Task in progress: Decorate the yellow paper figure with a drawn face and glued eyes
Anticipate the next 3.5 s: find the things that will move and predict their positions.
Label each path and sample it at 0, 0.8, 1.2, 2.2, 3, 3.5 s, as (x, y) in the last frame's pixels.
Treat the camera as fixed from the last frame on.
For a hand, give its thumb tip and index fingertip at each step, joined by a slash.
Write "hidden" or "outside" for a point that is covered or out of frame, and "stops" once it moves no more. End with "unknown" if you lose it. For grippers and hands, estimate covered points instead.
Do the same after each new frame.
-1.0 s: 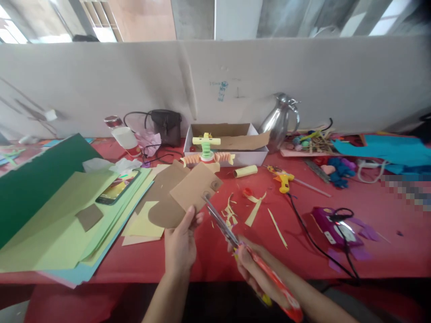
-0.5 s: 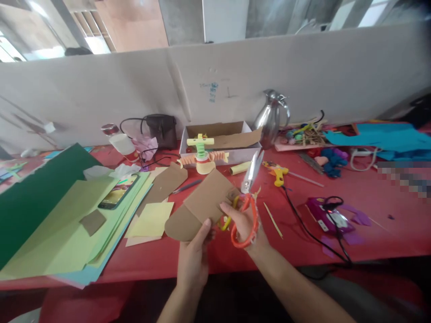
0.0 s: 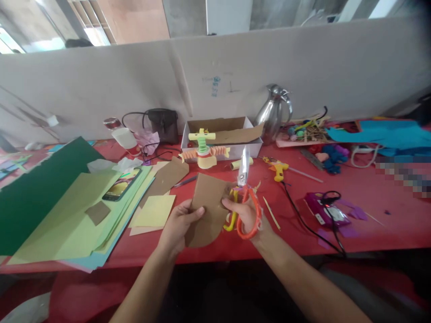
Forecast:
red and yellow handled scissors: (242, 190) (243, 199) (242, 201) (235, 192) (228, 227) (232, 228)
large rounded brown cardboard piece: (207, 210) (151, 211) (142, 219) stops
small brown cardboard eye piece: (228, 194) (228, 205) (228, 201) (219, 204) (208, 194) (210, 197)
left hand: (207, 208)/(208, 204) (164, 202)/(161, 195) (212, 199)/(212, 204) (198, 196)/(202, 193) (205, 197)/(205, 199) (210, 200)/(209, 201)
right hand: (221, 197)/(224, 189) (222, 214)/(233, 196) (222, 211)/(228, 198) (219, 198)/(226, 188) (221, 238)/(212, 226) (230, 235)/(216, 222)

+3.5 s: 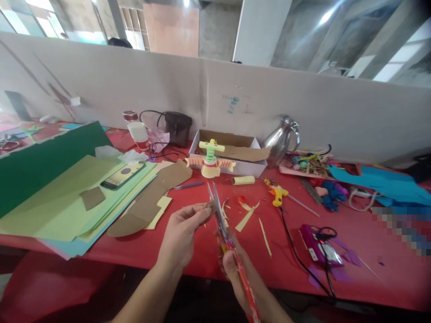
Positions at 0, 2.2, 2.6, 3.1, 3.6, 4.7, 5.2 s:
red and yellow handled scissors: (228, 242) hidden hidden hidden (228, 257) (230, 256) (230, 260)
small brown cardboard eye piece: (212, 206) (204, 214) (208, 213) (206, 213) (203, 216) (205, 216) (201, 218)
left hand: (211, 209)/(210, 210) (204, 213)/(204, 215) (211, 215)/(208, 217) (209, 216)/(206, 221) (205, 217)/(202, 219) (209, 221)/(204, 223) (206, 222)/(203, 224)

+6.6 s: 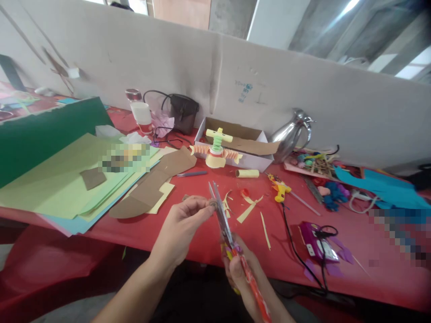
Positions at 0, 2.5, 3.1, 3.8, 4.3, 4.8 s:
small brown cardboard eye piece: (212, 205) (214, 209) (206, 202) (200, 189) stops
small brown cardboard eye piece: (185, 197) (185, 197) (187, 199) (188, 200) (188, 199) (218, 204)
left hand: (215, 206)/(214, 210) (214, 207)/(215, 214) (203, 199)/(204, 206) (187, 197)/(187, 198) (188, 198)/(189, 200) (216, 207)/(214, 203)

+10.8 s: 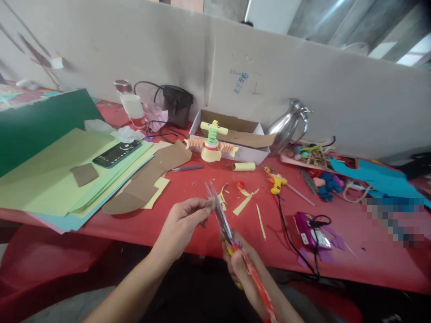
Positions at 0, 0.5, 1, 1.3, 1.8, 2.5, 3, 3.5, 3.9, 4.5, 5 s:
red and yellow handled scissors: (232, 243) (233, 247) (231, 250) (230, 250) (228, 248) (233, 200) (229, 199) stops
small brown cardboard eye piece: (211, 205) (208, 204) (201, 204) (202, 204) (199, 203) (193, 181) (202, 171) hidden hidden hidden hidden
left hand: (213, 208)/(213, 214) (206, 206)/(202, 212) (199, 202)/(196, 209) (202, 201)/(202, 209) (201, 201)/(197, 212) (191, 181)/(190, 185) (205, 172)/(199, 174) (196, 143)/(196, 146) (199, 152)/(204, 145) (199, 156)/(204, 145) (196, 147)/(198, 145)
right hand: (232, 251)/(218, 244) (226, 253)/(217, 257) (227, 256)/(217, 255) (225, 260)/(218, 256) (222, 253)/(220, 260) (233, 206)/(234, 200) (232, 184)/(233, 190) (230, 125)/(228, 125) (217, 124)/(216, 124) (218, 140)/(214, 134) (223, 137)/(215, 129)

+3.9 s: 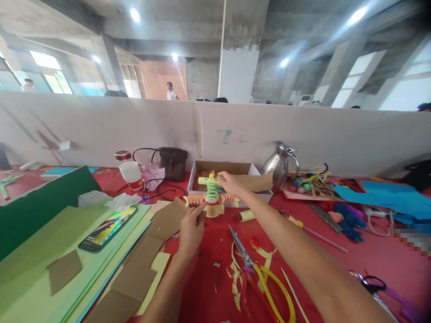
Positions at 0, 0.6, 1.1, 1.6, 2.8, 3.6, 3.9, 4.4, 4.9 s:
left hand: (204, 212)/(209, 202) (205, 215)/(208, 200) (201, 207)/(203, 204) (201, 189)/(204, 188) (206, 188)/(206, 187) (204, 187)/(204, 187) (193, 190)/(191, 190) (206, 213)/(204, 212) (209, 217)/(210, 213)
right hand: (218, 177)/(216, 176) (222, 195)/(217, 189) (226, 190)/(217, 184) (224, 189)/(214, 183) (224, 189)/(215, 183) (225, 190)/(217, 181) (226, 189)/(218, 180) (223, 186)/(219, 177) (224, 189)/(218, 180)

